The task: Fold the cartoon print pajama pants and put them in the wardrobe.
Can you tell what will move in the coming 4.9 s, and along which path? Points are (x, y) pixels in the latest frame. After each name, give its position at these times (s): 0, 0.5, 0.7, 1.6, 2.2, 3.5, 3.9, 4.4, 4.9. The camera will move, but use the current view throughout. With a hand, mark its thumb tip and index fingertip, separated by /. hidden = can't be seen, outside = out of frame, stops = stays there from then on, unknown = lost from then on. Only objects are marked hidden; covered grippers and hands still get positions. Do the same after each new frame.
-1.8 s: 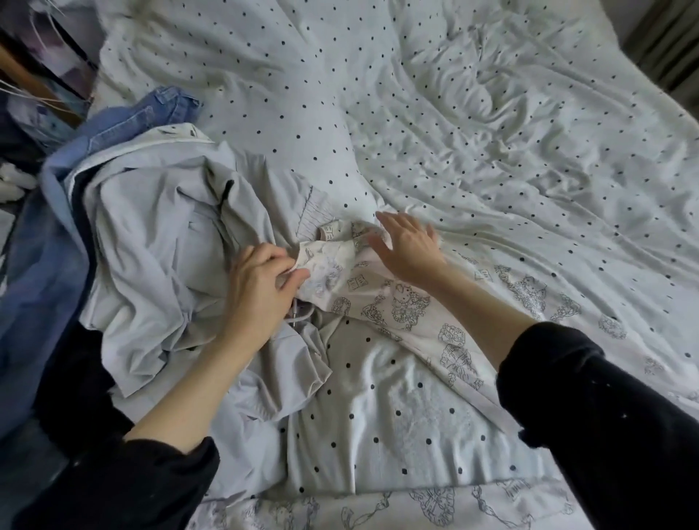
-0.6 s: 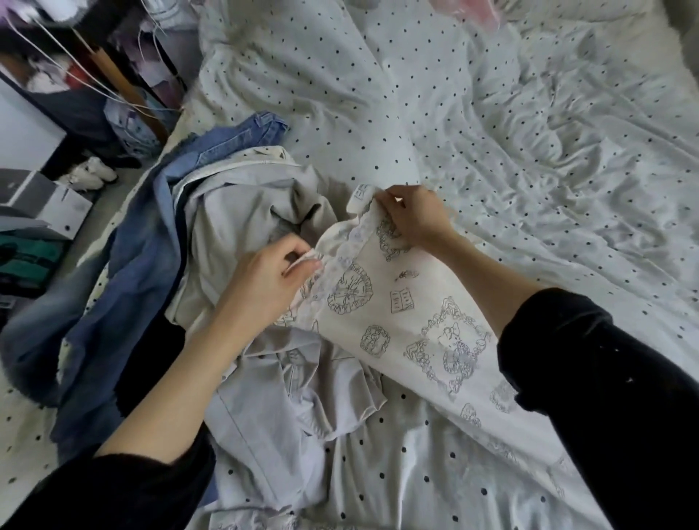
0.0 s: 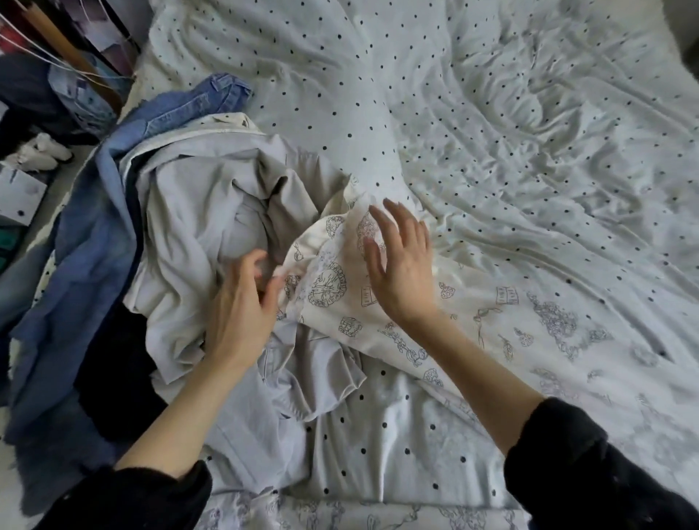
cartoon print pajama pants: (557, 361) (640, 518) outside outside outside outside outside outside outside
left hand: (279, 275)/(261, 254) (358, 402)/(373, 387) (418, 442)/(448, 423) (452, 429)/(465, 428) (373, 335)/(380, 330) (317, 357)/(343, 328) (275, 356)/(284, 342) (417, 529)/(418, 506) (428, 517)/(433, 518)
right hand: (372, 237)/(376, 211) (441, 384)/(439, 344) (518, 480)/(525, 455) (530, 487)/(521, 475) (560, 497)/(548, 496) (439, 454)/(448, 437) (437, 457)/(441, 438) outside/(503, 510) outside

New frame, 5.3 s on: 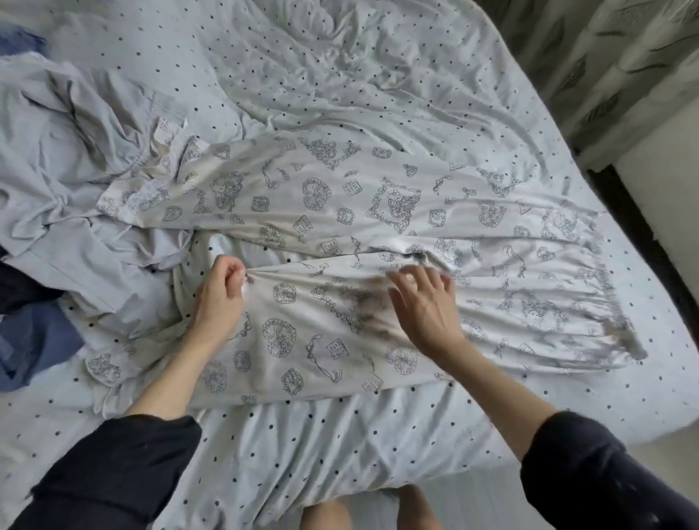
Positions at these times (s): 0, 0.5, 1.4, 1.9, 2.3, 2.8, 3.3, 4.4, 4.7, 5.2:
cartoon print pajama pants: (371, 260) (356, 251) (375, 262) (407, 284) (409, 291) (419, 295) (429, 225) (399, 214) (404, 213) (335, 212)
left hand: (238, 271)/(243, 273) (240, 261)/(246, 267) (471, 369)/(479, 325) (470, 406)/(514, 359) (459, 416)/(494, 366) (412, 389)/(410, 383) (385, 185)/(379, 180) (323, 190)/(328, 177) (245, 281)/(248, 247) (137, 294)/(147, 289)
right hand: (393, 288)/(393, 274) (375, 241)/(377, 239) (596, 322)/(606, 324) (666, 356)/(665, 360) (648, 370)/(655, 381) (666, 396)/(668, 400) (648, 255)/(650, 253) (462, 211)/(472, 187) (346, 259)/(338, 240) (205, 274)/(205, 273)

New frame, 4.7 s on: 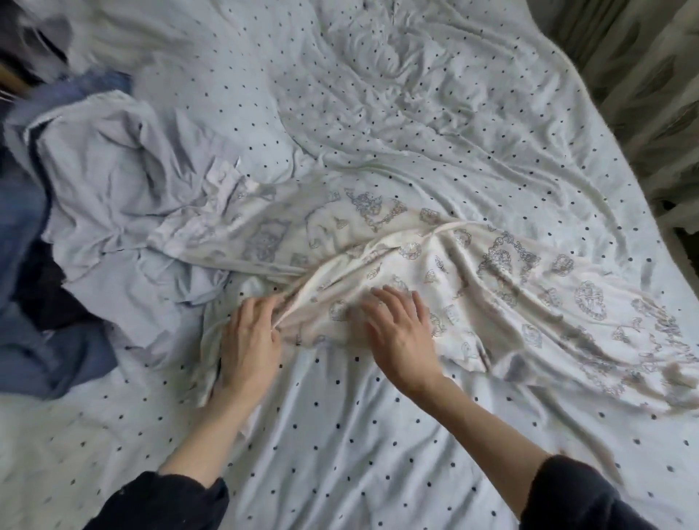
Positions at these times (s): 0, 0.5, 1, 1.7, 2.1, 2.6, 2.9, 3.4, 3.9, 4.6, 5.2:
cartoon print pajama pants: (442, 290) (365, 288) (309, 283) (345, 275) (351, 253) (377, 265) (388, 273) (386, 264) (365, 252) (433, 255) (395, 266)
left hand: (266, 338)/(274, 302) (163, 337)/(174, 332) (174, 153)/(172, 142) (199, 215)/(184, 210) (155, 205)/(146, 203) (234, 191)/(241, 170) (219, 190)/(219, 183) (237, 198)/(231, 186) (203, 170)/(202, 151) (345, 177)/(353, 174) (293, 273)/(303, 258)
right hand: (372, 331)/(366, 310) (227, 328)/(228, 327) (249, 173)/(252, 177) (298, 208)/(311, 224) (287, 166)/(305, 170) (337, 201)/(354, 201) (363, 189)/(375, 187) (247, 237)/(263, 213) (222, 220)/(231, 187) (364, 207)/(340, 224) (350, 178)/(347, 187)

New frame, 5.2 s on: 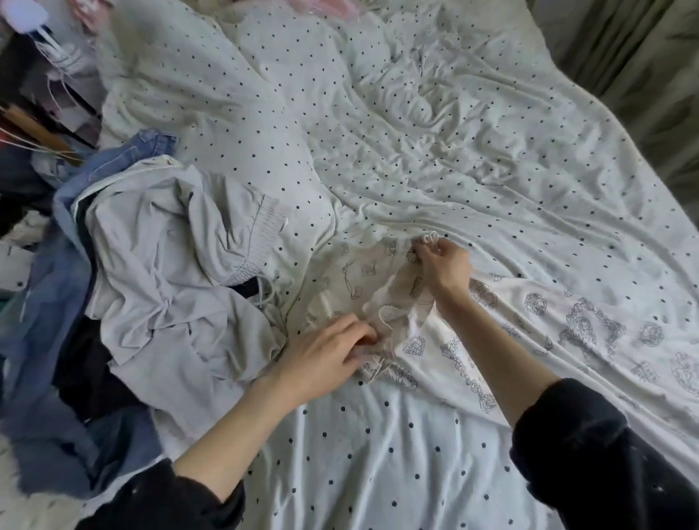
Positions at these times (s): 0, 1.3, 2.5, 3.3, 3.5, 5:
cartoon print pajama pants: (481, 344) (527, 357) (580, 369) (665, 404) (658, 396) outside
left hand: (369, 353)/(376, 334) (368, 297)/(378, 279) (450, 333)/(434, 313) (578, 358)/(556, 324) (553, 372)/(533, 355) outside/(674, 383)
right hand: (417, 244)/(414, 254) (418, 324)/(414, 301) (526, 371)/(537, 345) (692, 414)/(670, 391) (663, 425)/(659, 388) outside

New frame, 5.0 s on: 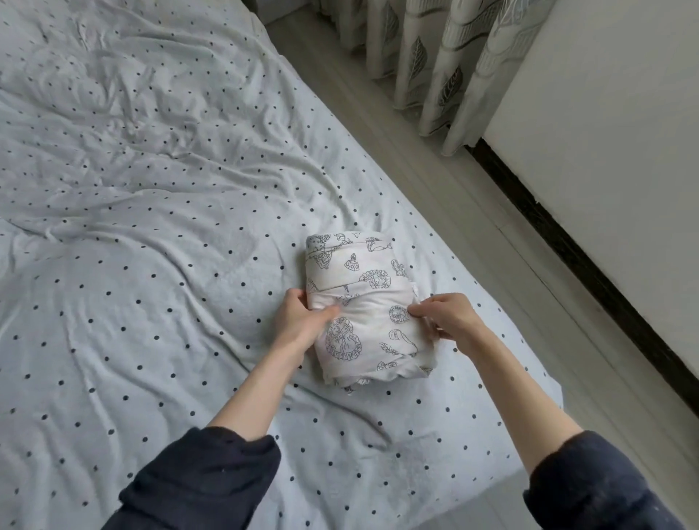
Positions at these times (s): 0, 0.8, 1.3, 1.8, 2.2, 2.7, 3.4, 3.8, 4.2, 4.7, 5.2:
cartoon print pajama pants: (366, 309) (389, 394) outside hidden hidden hidden hidden hidden hidden hidden hidden
left hand: (343, 308)/(317, 297) (329, 389)/(334, 359) outside unknown
right hand: (407, 313)/(420, 315) (448, 423)/(470, 420) outside unknown

